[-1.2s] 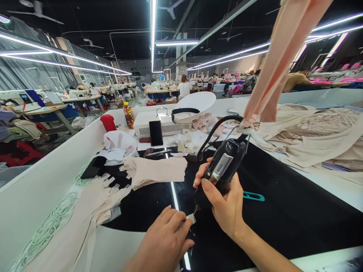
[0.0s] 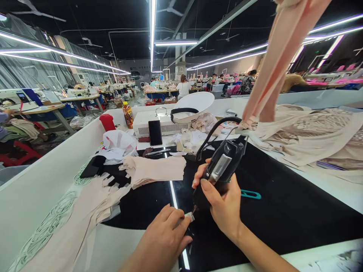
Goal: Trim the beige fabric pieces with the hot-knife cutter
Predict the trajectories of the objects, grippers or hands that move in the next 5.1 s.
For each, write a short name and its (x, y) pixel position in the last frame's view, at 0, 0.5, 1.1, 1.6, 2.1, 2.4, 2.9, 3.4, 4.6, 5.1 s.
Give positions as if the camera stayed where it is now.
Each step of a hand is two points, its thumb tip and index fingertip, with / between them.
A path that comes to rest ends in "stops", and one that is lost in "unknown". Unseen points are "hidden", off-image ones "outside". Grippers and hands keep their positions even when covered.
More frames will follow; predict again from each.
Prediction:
black hot-knife cutter: (220, 169) (223, 171) (215, 170) (212, 172) (217, 171) (220, 181) (228, 178) (226, 180) (240, 198) (239, 199)
left hand: (191, 237)/(193, 219) (178, 233)/(190, 229) (179, 234)/(189, 228) (181, 235)/(189, 228) (179, 234)/(188, 231) (177, 234)/(188, 232) (178, 234)/(188, 231) (178, 234)/(188, 231) (161, 238)/(175, 239) (184, 263)/(184, 234)
right hand: (198, 175)/(207, 168) (199, 179)/(209, 172) (193, 177)/(203, 169) (191, 179)/(200, 170) (196, 177)/(205, 167) (199, 188)/(204, 174) (205, 184)/(211, 171) (202, 186)/(210, 174) (204, 206)/(215, 198) (201, 208)/(214, 195)

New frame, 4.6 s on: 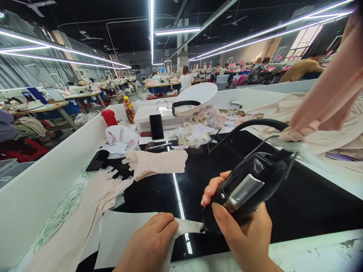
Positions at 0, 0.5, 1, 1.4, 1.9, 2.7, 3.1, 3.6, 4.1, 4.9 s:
black hot-knife cutter: (247, 190) (245, 192) (244, 196) (244, 193) (243, 194) (243, 194) (244, 195) (244, 195) (244, 191) (226, 190)
thin beige fabric piece: (145, 236) (143, 237) (144, 244) (146, 233) (146, 234) (145, 233) (145, 234) (147, 232) (149, 237) (150, 239)
left hand: (166, 228)/(179, 229) (188, 252)/(187, 225) (187, 262)/(188, 235) (179, 250)/(179, 233) (176, 249)/(178, 243) (174, 247)/(183, 238) (174, 251)/(183, 244) (179, 253)/(188, 239) (188, 266)/(191, 243) (190, 262)/(193, 247)
right hand: (208, 198)/(220, 190) (205, 200)/(219, 187) (206, 201)/(223, 188) (204, 199)/(220, 187) (204, 202)/(221, 190) (203, 203)/(220, 190) (202, 202)/(222, 192) (201, 203)/(220, 190) (210, 201)/(220, 186) (199, 205)/(205, 181)

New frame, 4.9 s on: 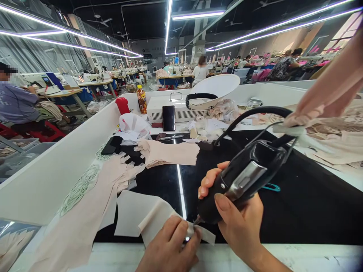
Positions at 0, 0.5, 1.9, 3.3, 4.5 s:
black hot-knife cutter: (243, 180) (244, 180) (229, 179) (234, 180) (206, 175)
left hand: (194, 241)/(197, 230) (194, 249)/(196, 232) (186, 246)/(194, 232) (190, 249)/(188, 230) (183, 253)/(184, 231)
right hand: (214, 190)/(220, 170) (215, 190)/(219, 172) (198, 186)/(211, 175) (206, 188)/(213, 171) (179, 184)/(193, 172)

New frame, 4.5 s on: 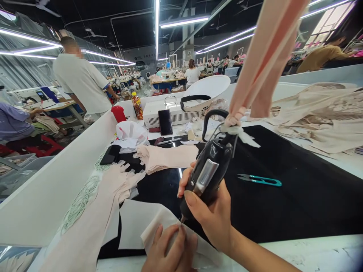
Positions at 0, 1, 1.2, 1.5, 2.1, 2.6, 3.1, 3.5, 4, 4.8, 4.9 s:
black hot-knife cutter: (206, 178) (205, 177) (204, 176) (208, 174) (205, 177) (217, 172) (226, 176) (232, 176) (236, 180) (241, 188) (241, 188)
thin beige fabric piece: (162, 229) (161, 229) (161, 228) (161, 229) (161, 229) (162, 229) (160, 230) (157, 228) (159, 216) stops
left hand: (192, 261)/(191, 238) (183, 248)/(183, 229) (182, 250)/(182, 229) (183, 253)/(183, 230) (179, 250)/(183, 233) (180, 250)/(182, 228) (156, 234)/(178, 221) (161, 224)/(176, 212) (170, 206)/(175, 198) (187, 229)/(191, 223) (196, 241)/(201, 236)
right hand: (180, 189)/(192, 176) (178, 190)/(193, 178) (178, 190)/(194, 179) (179, 189)/(192, 174) (180, 190)/(192, 176) (187, 185)/(200, 174) (195, 190)/(210, 178) (199, 190)/(211, 176) (211, 193)/(214, 174) (214, 199)/(216, 184) (213, 199)/(217, 187)

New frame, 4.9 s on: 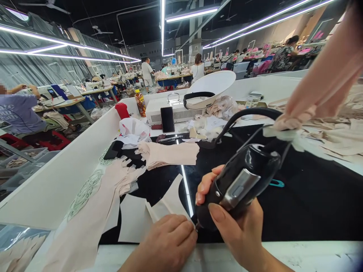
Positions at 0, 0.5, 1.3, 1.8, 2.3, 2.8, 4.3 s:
black hot-knife cutter: (238, 187) (242, 185) (230, 173) (228, 171) (224, 172) (238, 180) (229, 176)
thin beige fabric piece: (160, 213) (159, 211) (159, 215) (159, 217) (161, 221) (170, 230) (174, 240)
left hand: (193, 237)/(198, 232) (190, 230)/(195, 224) (187, 235)/(194, 226) (189, 239)/(195, 227) (191, 242)/(197, 228) (193, 237)/(193, 226) (194, 244)/(194, 227)
right hand: (209, 197)/(214, 185) (210, 198)/(215, 175) (200, 184)/(209, 165) (201, 181)/(210, 164) (199, 181)/(206, 168) (209, 190)/(213, 172) (200, 186)/(208, 168)

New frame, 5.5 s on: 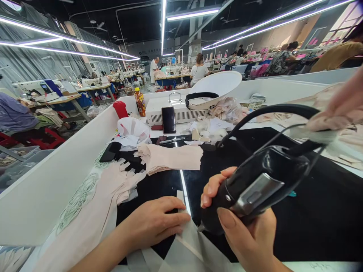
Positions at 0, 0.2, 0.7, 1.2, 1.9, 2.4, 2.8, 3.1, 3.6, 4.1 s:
black hot-knife cutter: (254, 190) (255, 190) (253, 185) (239, 181) (227, 171) (221, 165) (225, 158) (231, 149) (286, 136) (286, 136)
thin beige fabric piece: (181, 253) (182, 253) (182, 252) (182, 252) (184, 249) (185, 246) (185, 244) (188, 240) (195, 241) (187, 254)
left hand: (184, 227)/(193, 220) (185, 238)/(192, 225) (184, 242)/(189, 227) (184, 243)/(189, 227) (186, 246)/(191, 226) (185, 244)/(192, 225) (182, 236)/(191, 221) (177, 202)/(185, 200) (181, 213)/(186, 222) (161, 219)/(166, 226)
right hand: (220, 199)/(224, 181) (218, 201)/(223, 181) (218, 196)/(224, 175) (207, 187)/(214, 173) (197, 177)/(207, 163) (193, 171)/(204, 159) (197, 166)/(210, 155) (215, 159)/(217, 149) (208, 191)/(201, 191) (186, 238)/(178, 245)

